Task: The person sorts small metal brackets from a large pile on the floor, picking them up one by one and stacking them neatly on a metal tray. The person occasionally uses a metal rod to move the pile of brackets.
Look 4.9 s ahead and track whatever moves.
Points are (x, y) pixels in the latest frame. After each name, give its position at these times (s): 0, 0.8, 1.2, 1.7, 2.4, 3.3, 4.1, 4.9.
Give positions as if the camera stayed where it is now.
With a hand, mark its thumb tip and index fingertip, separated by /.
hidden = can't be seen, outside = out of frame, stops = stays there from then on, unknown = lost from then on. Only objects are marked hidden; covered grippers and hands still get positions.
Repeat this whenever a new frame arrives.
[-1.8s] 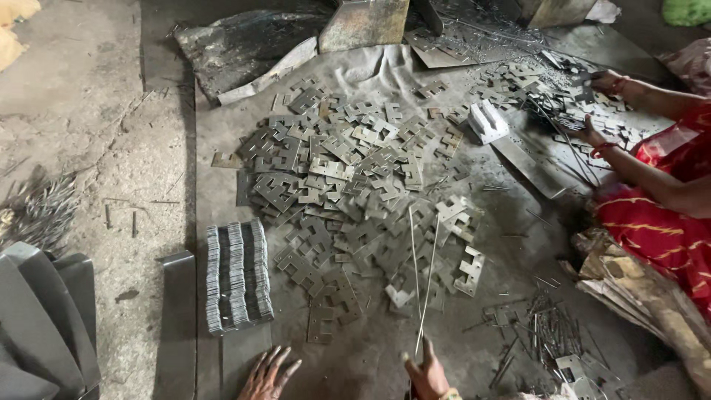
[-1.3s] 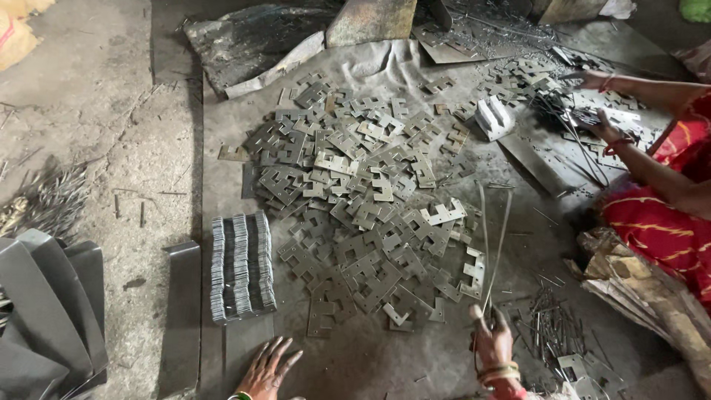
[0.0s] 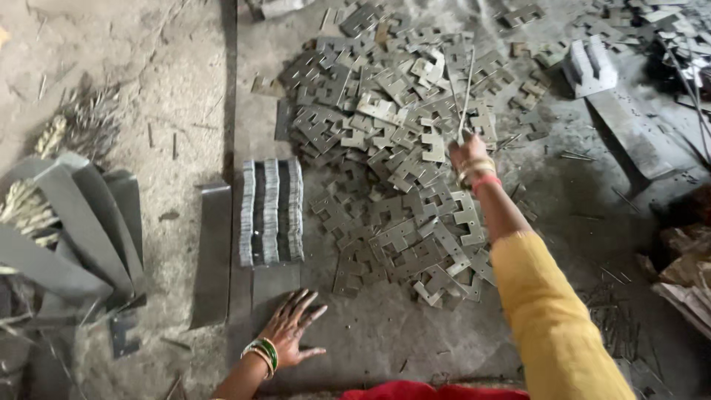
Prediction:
V-shaped bent metal rod: (462, 102) (470, 242) (443, 236) (525, 205) (558, 100) (565, 188) (566, 276) (550, 249)
large pile of E-shaped metal brackets: (394, 150) (411, 182) (402, 190) (419, 180) (409, 167) (418, 169) (389, 202) (389, 202)
stack of E-shaped metal brackets: hidden hidden hidden hidden hidden hidden (367, 267) (349, 285)
left hand: (324, 353)/(325, 303) (326, 352)/(329, 300) (336, 302)/(324, 281) (341, 270)/(334, 253) (350, 277)/(336, 252) (350, 277)/(337, 242) (362, 264)/(362, 259) (340, 271)/(347, 267)
right hand: (455, 143)/(461, 136) (499, 342)/(510, 316) (468, 304)/(474, 282) (523, 278)/(537, 257) (538, 141)/(552, 136) (537, 246)/(556, 237) (554, 317)/(562, 292) (402, 253)/(378, 242)

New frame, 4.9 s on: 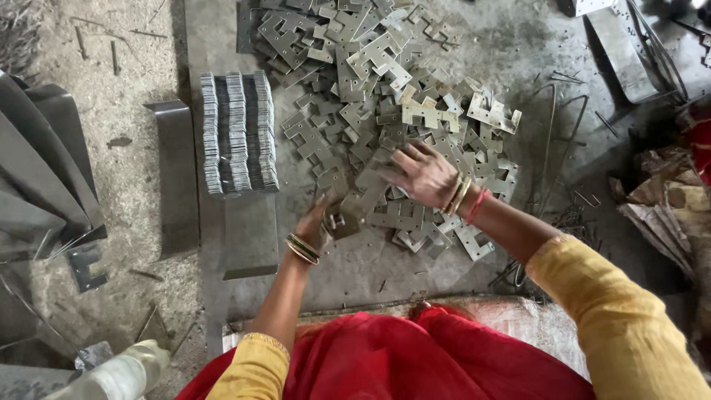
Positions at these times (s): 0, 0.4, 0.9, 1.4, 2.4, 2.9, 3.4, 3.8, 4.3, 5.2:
left hand: (329, 194)/(335, 192) (335, 210)/(320, 198) (323, 202)/(335, 196) (313, 196)/(341, 201) (335, 202)/(348, 201) (316, 196)/(342, 196) (314, 199)/(338, 199) (317, 206)/(318, 206) (321, 204)/(330, 201) (334, 206)/(343, 207)
right hand: (396, 174)/(372, 161) (399, 194)/(378, 177) (393, 197)/(355, 176) (371, 181)/(351, 160) (389, 188)/(369, 176) (378, 175)/(375, 157) (383, 175)/(382, 148) (395, 149)/(413, 136) (395, 155)/(395, 132) (392, 192)/(380, 175)

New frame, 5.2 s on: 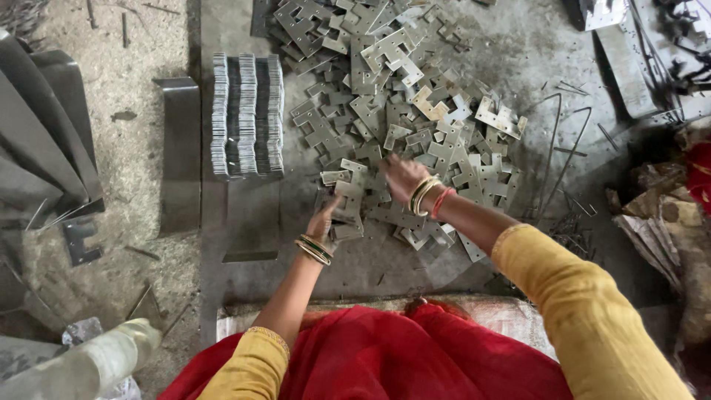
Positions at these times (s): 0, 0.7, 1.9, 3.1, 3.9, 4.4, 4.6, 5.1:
stack of E-shaped metal brackets: (347, 203) (340, 209) (358, 215) (372, 229) (384, 223) (381, 221) stops
left hand: (340, 195)/(348, 197) (323, 201)/(333, 190) (333, 199)/(356, 196) (346, 198)/(356, 200) (362, 202)/(369, 204) (357, 191)/(384, 196) (352, 190)/(386, 198) (344, 195)/(365, 204)
right hand: (398, 186)/(387, 169) (380, 179)/(379, 147) (412, 198)/(409, 178) (459, 162)/(467, 124) (442, 206)/(461, 178) (432, 206)/(425, 195) (420, 184)/(421, 170) (430, 194)/(424, 172)

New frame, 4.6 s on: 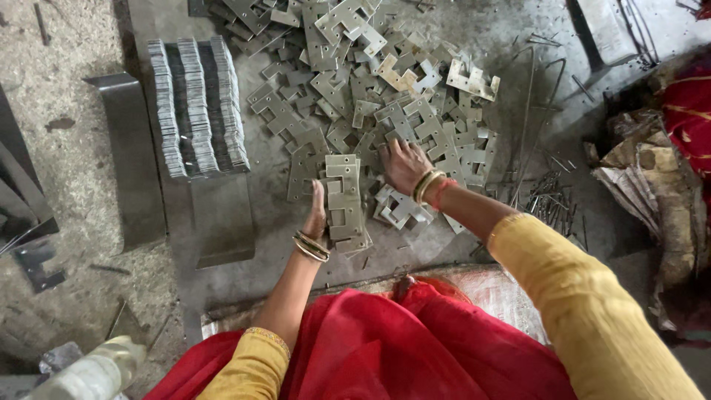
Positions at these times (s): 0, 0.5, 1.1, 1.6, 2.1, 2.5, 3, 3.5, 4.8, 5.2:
stack of E-shaped metal brackets: (345, 203) (347, 204) (344, 207) (349, 209) (349, 208) (349, 214) (342, 212) (344, 211) (351, 211) (365, 213)
left hand: (313, 179)/(351, 182) (308, 183)/(333, 188) (314, 185)/(345, 192) (318, 186)/(356, 196) (314, 185)/(357, 191) (329, 194)/(349, 194) (327, 198)/(346, 194) (328, 205)/(341, 205) (318, 199)/(355, 196) (342, 200)/(367, 201)
right hand: (386, 162)/(386, 147) (396, 174)/(386, 151) (394, 184)/(396, 174) (411, 200)/(417, 172) (410, 186)/(402, 175) (405, 213)/(393, 198) (408, 182)/(413, 175) (436, 134)/(438, 111) (453, 171)/(472, 152) (454, 174)/(454, 161)

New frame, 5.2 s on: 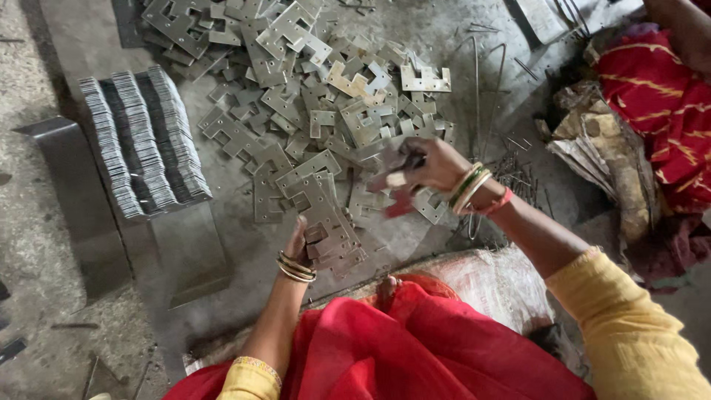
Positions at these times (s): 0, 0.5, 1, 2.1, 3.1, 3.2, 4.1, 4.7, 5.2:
stack of E-shaped metal brackets: (327, 224) (315, 228) (326, 230) (330, 235) (211, 219) (184, 238) (119, 228) (139, 228) (133, 237)
left hand: (300, 216)/(327, 211) (284, 221)/(322, 214) (301, 217)/(330, 217) (329, 220)/(343, 214) (216, 247)/(204, 195) (194, 260)/(191, 215) (132, 234)/(28, 214) (134, 241)/(56, 206) (156, 224)/(153, 182)
right hand: (406, 172)/(404, 158) (420, 208)/(422, 192) (386, 190)/(377, 177) (346, 234)/(347, 219) (329, 200)/(313, 179) (275, 213)/(264, 187) (159, 223)/(165, 164) (167, 228)/(160, 173) (298, 230)/(289, 223)

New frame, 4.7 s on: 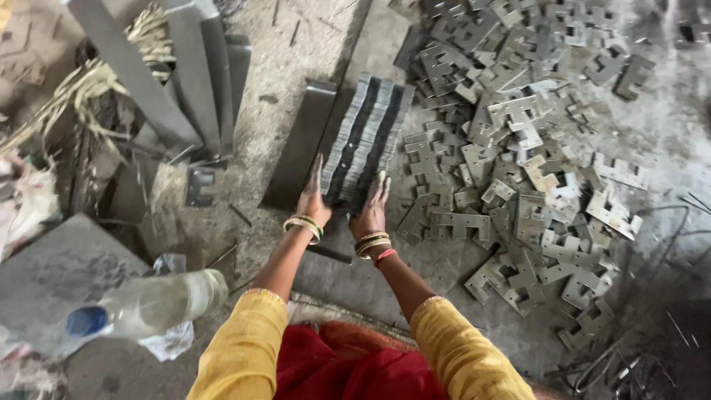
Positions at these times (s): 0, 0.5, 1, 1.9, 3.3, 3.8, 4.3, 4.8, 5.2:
thin stack of shiny E-shaped metal brackets: hidden hidden hidden hidden (478, 262) (460, 266) (449, 262) (453, 271) (471, 280)
left hand: (325, 205)/(314, 156) (373, 206)/(392, 179) (390, 225)/(392, 227) (454, 250)/(454, 251) (484, 241)/(481, 245) (461, 229)/(469, 238) (462, 237)/(465, 243) (465, 236)/(474, 252) (481, 259)/(484, 262)
right hand: (349, 211)/(376, 174) (439, 278)/(433, 268) (480, 322)/(474, 289) (463, 319)/(457, 285) (576, 266)/(569, 257) (510, 233)/(542, 222) (545, 235)/(548, 232) (477, 271)/(463, 261) (501, 294)/(490, 279)

